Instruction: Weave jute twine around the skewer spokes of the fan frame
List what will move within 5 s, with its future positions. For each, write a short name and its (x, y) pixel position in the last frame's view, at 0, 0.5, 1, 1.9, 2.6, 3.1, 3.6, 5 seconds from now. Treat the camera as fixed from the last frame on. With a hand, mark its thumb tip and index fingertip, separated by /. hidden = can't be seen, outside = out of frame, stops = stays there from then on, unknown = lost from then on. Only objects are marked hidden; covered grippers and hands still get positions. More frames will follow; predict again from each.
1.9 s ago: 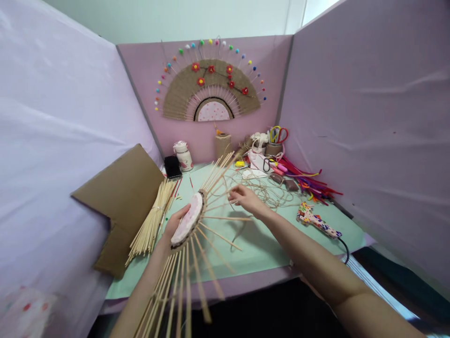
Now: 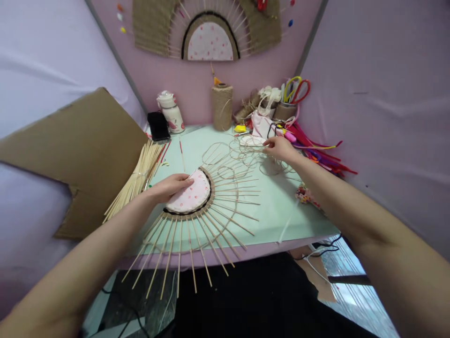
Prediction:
left hand: (198, 182)/(196, 184) (224, 177)/(231, 177) (227, 177)/(231, 181) (231, 168)/(234, 169) (233, 169)/(232, 173) stops
right hand: (264, 150)/(262, 146) (254, 163)/(249, 166) (241, 180)/(234, 181) (239, 176)/(239, 178) (242, 180)/(236, 181) (240, 180)/(235, 182) (240, 183)/(235, 183) (242, 177)/(233, 174)

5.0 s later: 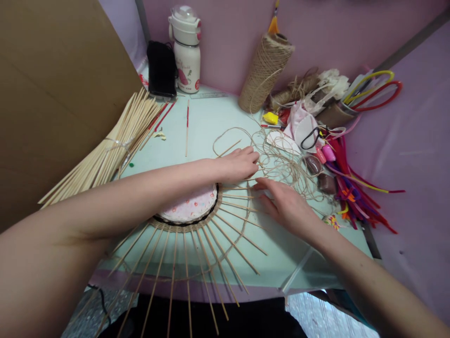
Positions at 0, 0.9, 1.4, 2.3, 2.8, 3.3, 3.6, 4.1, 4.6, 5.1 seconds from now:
skewer fan frame with pink semicircle hub: (200, 210) (200, 210) (196, 216) (199, 217) (205, 219) (196, 209) (175, 204) (170, 196) (170, 204) (172, 204)
colorful patterned hot glue gun: (332, 222) (332, 222) (332, 222) (332, 222) (332, 222) (339, 232) (387, 230) (349, 174) (324, 191) (350, 207)
loose strand of jute twine: (269, 166) (263, 153) (271, 160) (279, 146) (252, 131) stops
left hand: (251, 174)/(246, 177) (207, 166)/(199, 145) (209, 180)/(206, 175) (204, 176)/(206, 171) (209, 181)/(208, 178) (204, 171)/(205, 178) (206, 178)/(213, 186) (210, 184)/(214, 191) (211, 191)/(214, 195) (211, 192)/(215, 197)
right hand: (263, 195)/(252, 184) (287, 174)/(282, 156) (296, 171)/(291, 168) (282, 152)/(275, 139) (338, 251)/(343, 231) (332, 240)/(327, 230) (374, 232)/(338, 220) (325, 171)/(279, 187) (300, 187)/(264, 186) (309, 193)/(266, 192)

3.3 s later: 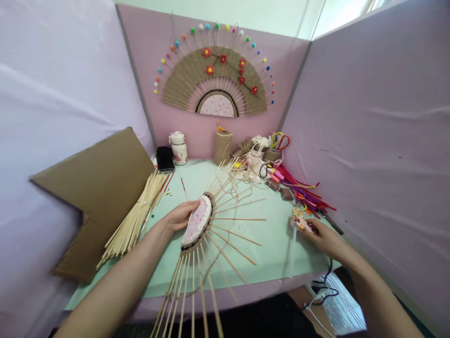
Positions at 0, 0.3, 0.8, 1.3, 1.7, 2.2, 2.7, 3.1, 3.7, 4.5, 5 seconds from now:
skewer fan frame with pink semicircle hub: (203, 229) (190, 228) (186, 223) (187, 225) (189, 224) (188, 225) (188, 224) (188, 223) (189, 225) (205, 239) (206, 241)
colorful patterned hot glue gun: (302, 220) (282, 195) (243, 176) (242, 184) (242, 183) (244, 184) (244, 185) (244, 183) (265, 191) (269, 223) (269, 223)
loose strand of jute twine: (238, 175) (238, 175) (238, 175) (238, 175) (238, 175) (238, 175) (238, 175) (238, 175) (238, 175) (232, 188) (235, 187)
left hand: (203, 203)/(205, 206) (205, 208)/(210, 210) (209, 210)/(211, 212) (210, 211)/(212, 214) (210, 211)/(213, 214) (212, 212)/(214, 215) (210, 212)/(214, 215) (211, 212)/(213, 215) (210, 211)/(213, 213) stops
right hand: (300, 227)/(299, 224) (279, 198)/(273, 202) (238, 177)/(236, 192) (238, 186)/(233, 196) (238, 186)/(233, 197) (239, 187)/(235, 199) (240, 188)/(236, 201) (240, 188)/(235, 200) (258, 196)/(258, 201) (233, 204)/(230, 196) (256, 188)/(257, 186)

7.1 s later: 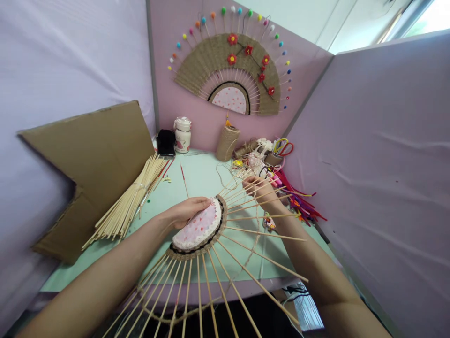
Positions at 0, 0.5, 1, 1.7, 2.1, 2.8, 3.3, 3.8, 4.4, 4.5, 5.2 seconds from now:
skewer fan frame with pink semicircle hub: (207, 235) (208, 234) (207, 224) (207, 230) (207, 230) (205, 234) stops
loose strand of jute twine: (242, 182) (238, 181) (242, 177) (235, 184) (236, 181) (234, 181) stops
left hand: (216, 203)/(212, 208) (217, 202)/(211, 206) (209, 188)/(204, 194) (206, 190)/(199, 192) (219, 180)/(225, 177) (224, 181)/(229, 178) (223, 184)/(225, 185) stops
right hand: (242, 183)/(245, 185) (232, 189)/(235, 190) (243, 184)/(245, 181) (240, 179)/(231, 183) (239, 178)/(230, 183) (234, 185)/(232, 185) (235, 189)/(232, 187) (235, 191)/(233, 187) (234, 187)/(230, 187) stops

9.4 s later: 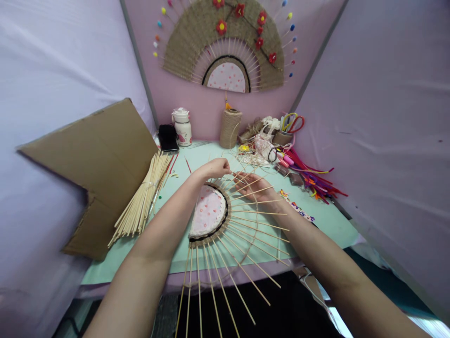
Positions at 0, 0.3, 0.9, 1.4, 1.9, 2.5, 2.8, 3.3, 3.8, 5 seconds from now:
colorful patterned hot glue gun: (294, 206) (294, 206) (294, 206) (291, 204) (299, 191) (250, 173) (244, 175) stops
loose strand of jute twine: (239, 171) (240, 171) (239, 175) (239, 175) (239, 176) (232, 175) stops
left hand: (229, 172)/(228, 173) (228, 172)/(227, 173) (222, 174)/(228, 171) (220, 174)/(223, 171) (225, 180)/(227, 180) stops
right hand: (244, 177)/(241, 172) (244, 178)/(242, 173) (277, 179)/(279, 175) (290, 215)/(291, 203) (294, 199)/(291, 191) (243, 174)/(249, 183) (238, 175)/(247, 184) stops

